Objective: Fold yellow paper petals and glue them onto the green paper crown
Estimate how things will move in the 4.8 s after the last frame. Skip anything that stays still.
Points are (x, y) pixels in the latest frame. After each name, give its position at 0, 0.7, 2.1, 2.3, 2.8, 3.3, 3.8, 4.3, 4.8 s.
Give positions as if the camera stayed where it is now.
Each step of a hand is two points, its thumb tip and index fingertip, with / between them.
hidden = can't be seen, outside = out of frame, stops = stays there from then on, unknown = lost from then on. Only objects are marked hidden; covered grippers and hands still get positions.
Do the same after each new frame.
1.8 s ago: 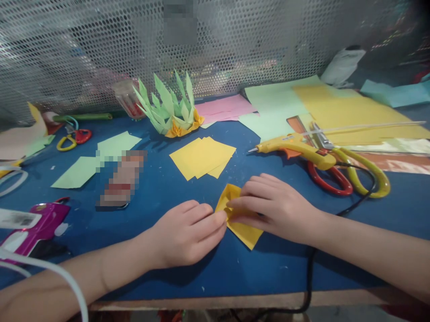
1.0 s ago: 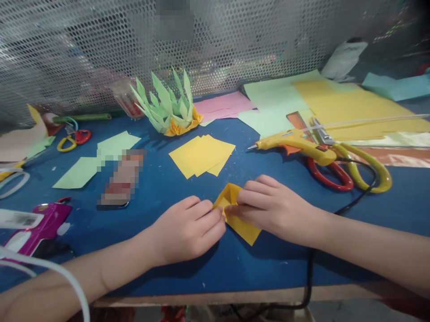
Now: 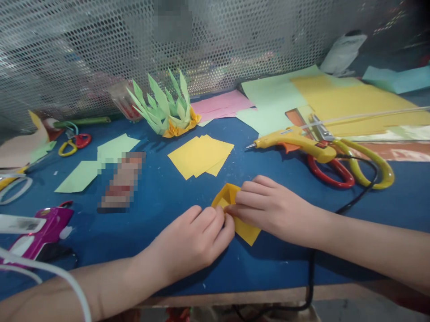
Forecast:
left hand: (222, 225)/(229, 216) (224, 226)/(228, 221) (207, 233)/(224, 223) (210, 232)/(224, 225) (214, 231)/(224, 225) (224, 223)/(225, 216) (219, 227)/(222, 224) (222, 236)/(223, 225) (219, 237)/(223, 226)
right hand: (238, 211)/(237, 214) (237, 204)/(228, 201) (235, 202)/(224, 199) (235, 203)/(225, 200) (233, 210)/(227, 200) (233, 207)/(227, 207) (232, 208)/(230, 209) (236, 209)/(228, 209) (236, 208)/(229, 209)

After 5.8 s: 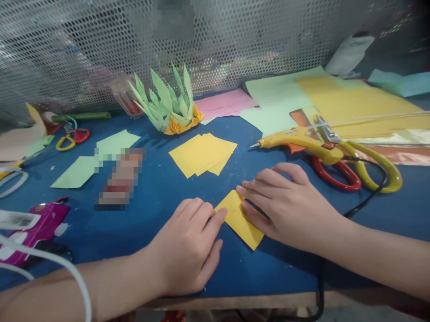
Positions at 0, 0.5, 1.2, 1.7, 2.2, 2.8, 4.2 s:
folded yellow paper petal: (240, 220) (242, 218) (245, 220) (243, 215) (240, 215) (229, 211) (228, 204)
left hand: (220, 239)/(228, 215) (227, 240)/(210, 240) (229, 261)/(217, 257) (231, 246)/(221, 218) (221, 232)/(224, 216) (229, 244)/(222, 223) (201, 228)/(213, 238)
right hand: (246, 199)/(240, 194) (251, 190)/(259, 202) (251, 185)/(258, 192) (245, 244)/(231, 193) (266, 225)/(253, 219) (252, 212)/(254, 218) (247, 199)/(243, 206)

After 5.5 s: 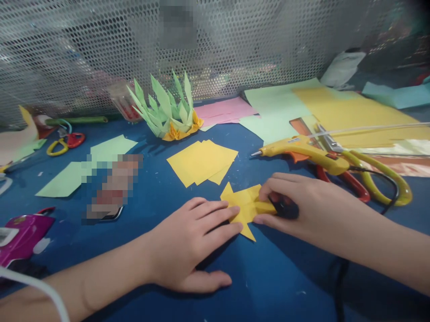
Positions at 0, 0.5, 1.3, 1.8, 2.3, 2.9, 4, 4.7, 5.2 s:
folded yellow paper petal: (245, 207) (237, 210) (238, 213) (236, 208) (235, 211) (239, 213) (237, 219) stops
left hand: (231, 278)/(243, 228) (242, 304)/(252, 248) (232, 272)/(247, 237) (233, 273)/(246, 237) (232, 272)/(242, 236) (229, 261)/(241, 233) (227, 251)/(237, 214) (221, 217)/(226, 205) (216, 213)/(229, 203)
right hand: (260, 211)/(271, 204) (259, 211)/(254, 216) (273, 226)/(255, 232) (264, 224)/(243, 217) (262, 236)/(245, 230) (264, 216)/(251, 214) (262, 231)/(254, 236) (242, 221)/(234, 210) (244, 224)/(231, 225)

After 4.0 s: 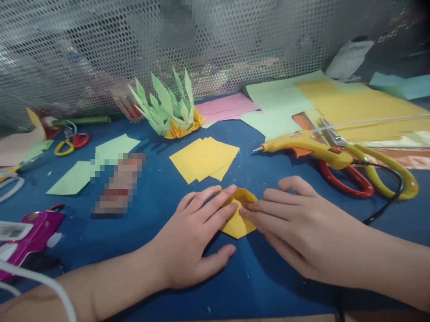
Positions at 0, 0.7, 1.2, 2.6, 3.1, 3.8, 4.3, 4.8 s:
left hand: (229, 244)/(238, 208) (222, 210)/(227, 200) (217, 207)/(230, 197) (217, 219)/(226, 219) (221, 214)/(222, 216) (223, 218)/(227, 214) (227, 231)/(236, 221) (214, 211)/(227, 210)
right hand: (263, 223)/(255, 229) (243, 214)/(235, 204) (245, 217)/(232, 218) (246, 217)/(235, 219) (247, 219)/(235, 222) (249, 220)/(239, 222) (245, 223)/(242, 224) (250, 222)/(229, 216)

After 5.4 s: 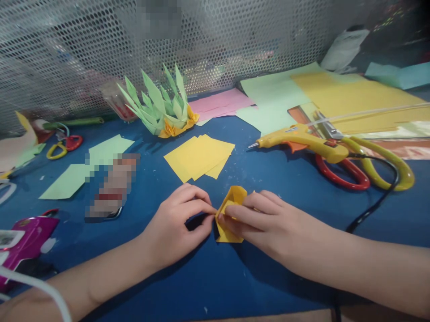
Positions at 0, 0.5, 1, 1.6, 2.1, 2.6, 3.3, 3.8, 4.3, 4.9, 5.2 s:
folded yellow paper petal: (232, 214) (236, 214) (243, 219) (243, 222) (241, 224) (247, 224) (240, 238) (246, 238) (247, 234) stops
left hand: (212, 211)/(217, 216) (218, 219)/(219, 214) (224, 233)/(225, 219) (225, 233)/(231, 231) (225, 241)/(230, 236) (254, 276)/(241, 248) (336, 288)/(247, 237) outside/(252, 243) outside/(250, 240) (289, 321)/(252, 244) outside/(243, 262)
right hand: (240, 229)/(233, 230) (242, 233)/(234, 228) (258, 197)/(238, 194) (260, 205)/(243, 201) (262, 209)/(243, 206) (264, 214)/(242, 209) (255, 221)/(246, 220) (246, 216)/(245, 215) (247, 203)/(238, 203) (257, 200)/(244, 217) (268, 205)/(245, 217)

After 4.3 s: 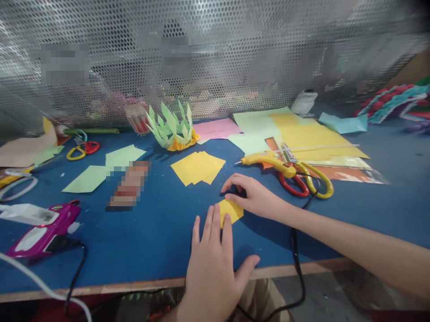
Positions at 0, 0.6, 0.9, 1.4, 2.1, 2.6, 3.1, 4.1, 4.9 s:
left hand: (254, 253)/(229, 216) (246, 253)/(230, 216) (235, 264)/(224, 226) (217, 264)/(213, 238) (241, 262)/(245, 235) (246, 244)/(242, 220) (246, 239)/(236, 214) stops
right hand: (229, 195)/(224, 195) (235, 193)/(227, 203) (240, 196)/(227, 203) (241, 223)/(226, 211) (233, 196)/(227, 201) (233, 202)/(231, 204) (235, 201)/(232, 205) (243, 204)/(237, 210) (244, 207)/(249, 214)

